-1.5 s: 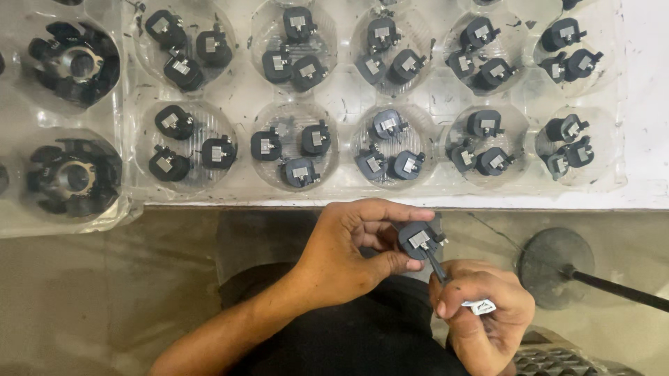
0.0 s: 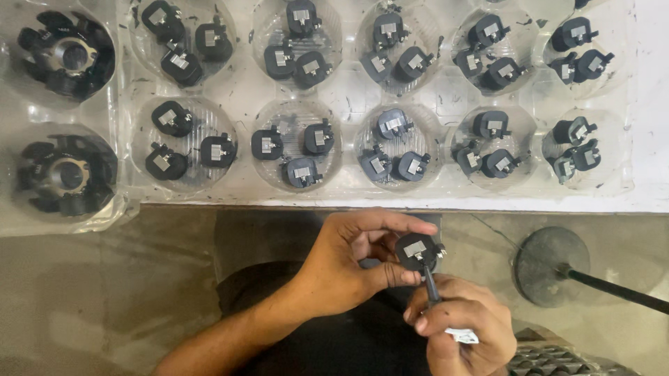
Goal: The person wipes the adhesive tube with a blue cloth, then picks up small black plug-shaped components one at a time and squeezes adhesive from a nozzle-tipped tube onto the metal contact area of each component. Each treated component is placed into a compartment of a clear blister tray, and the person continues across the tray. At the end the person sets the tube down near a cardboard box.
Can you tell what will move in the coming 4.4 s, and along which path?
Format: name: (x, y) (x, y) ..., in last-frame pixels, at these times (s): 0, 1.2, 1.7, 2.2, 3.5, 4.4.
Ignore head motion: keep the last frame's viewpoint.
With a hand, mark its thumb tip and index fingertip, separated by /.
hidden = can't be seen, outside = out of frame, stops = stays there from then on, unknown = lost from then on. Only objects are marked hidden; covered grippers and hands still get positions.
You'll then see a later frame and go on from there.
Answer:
small black plug-shaped component: (417, 252) (416, 255) (414, 271) (415, 271) (412, 252) hidden
crumpled adhesive tube with dark nozzle: (448, 326) (478, 320) (458, 309) (462, 315) (502, 320) (501, 290)
left hand: (415, 276)/(426, 229) (406, 271)/(423, 240) (406, 282)/(427, 260) (406, 279)/(428, 262) (412, 278)/(418, 234) outside
right hand: (436, 323)/(432, 320) (469, 322)/(454, 314) (448, 310)/(442, 313) (451, 313)/(447, 320) (500, 321)/(483, 326) (494, 291)/(485, 289)

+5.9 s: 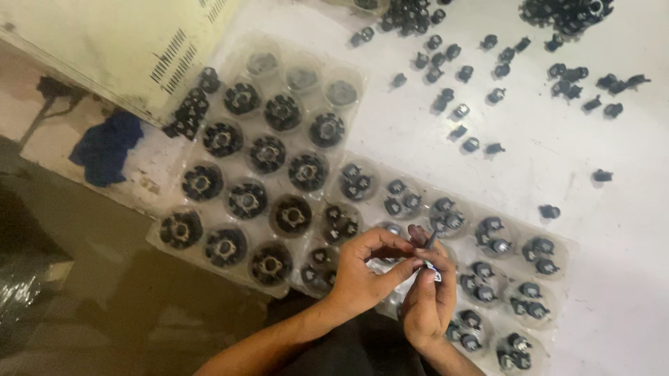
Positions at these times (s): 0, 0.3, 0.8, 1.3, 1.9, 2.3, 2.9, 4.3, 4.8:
crumpled adhesive tube with dark nozzle: (429, 263) (332, 225) (285, 220) (288, 237) (122, 275) (172, 233) hidden hidden hidden
left hand: (414, 263)/(405, 249) (324, 236)/(315, 215) (272, 222)/(254, 201) (280, 247)/(263, 235) (114, 285)/(103, 278) (116, 342)/(115, 337) (88, 325)/(89, 324) outside outside
right hand: (427, 270)/(419, 250) (333, 236)/(328, 213) (292, 235)/(302, 218) (304, 248)/(305, 234) (133, 278)/(137, 271) (165, 217)/(164, 220) (122, 226)/(131, 226) outside outside

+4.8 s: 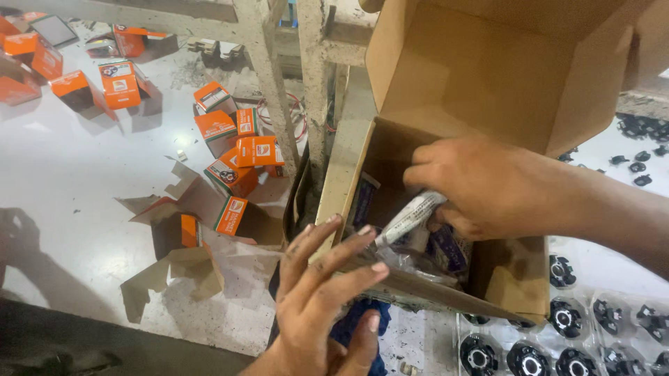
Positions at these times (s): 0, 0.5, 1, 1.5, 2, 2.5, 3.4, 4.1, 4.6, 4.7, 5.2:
full white adhesive tube: (411, 216) (460, 230) (448, 248) (237, 282) (321, 323) stops
small clear plastic bag: hidden hidden hidden hidden hidden hidden (292, 304) (296, 303) (301, 262) (302, 258) (296, 262)
small translucent nozzle: hidden hidden hidden hidden hidden hidden hidden hidden (334, 316) (347, 320) (338, 354)
left hand: (374, 300)/(378, 260) (377, 239)/(414, 194) (354, 256)/(414, 196) (238, 307)/(239, 278) (323, 336)/(313, 318) (310, 251)/(310, 251) (292, 308)/(289, 297) (288, 293)/(298, 285) (287, 256)/(297, 247) (296, 262)/(290, 246) (326, 357)/(339, 343)
right hand: (450, 217)/(432, 199) (466, 235)/(448, 194) (472, 251)/(442, 198) (485, 369)/(503, 312) (345, 371)/(343, 358) (316, 374)/(315, 363) (299, 313)/(301, 304) (296, 332)/(289, 320) (337, 317)/(338, 313) (341, 322)/(343, 320) (338, 354)/(337, 353)

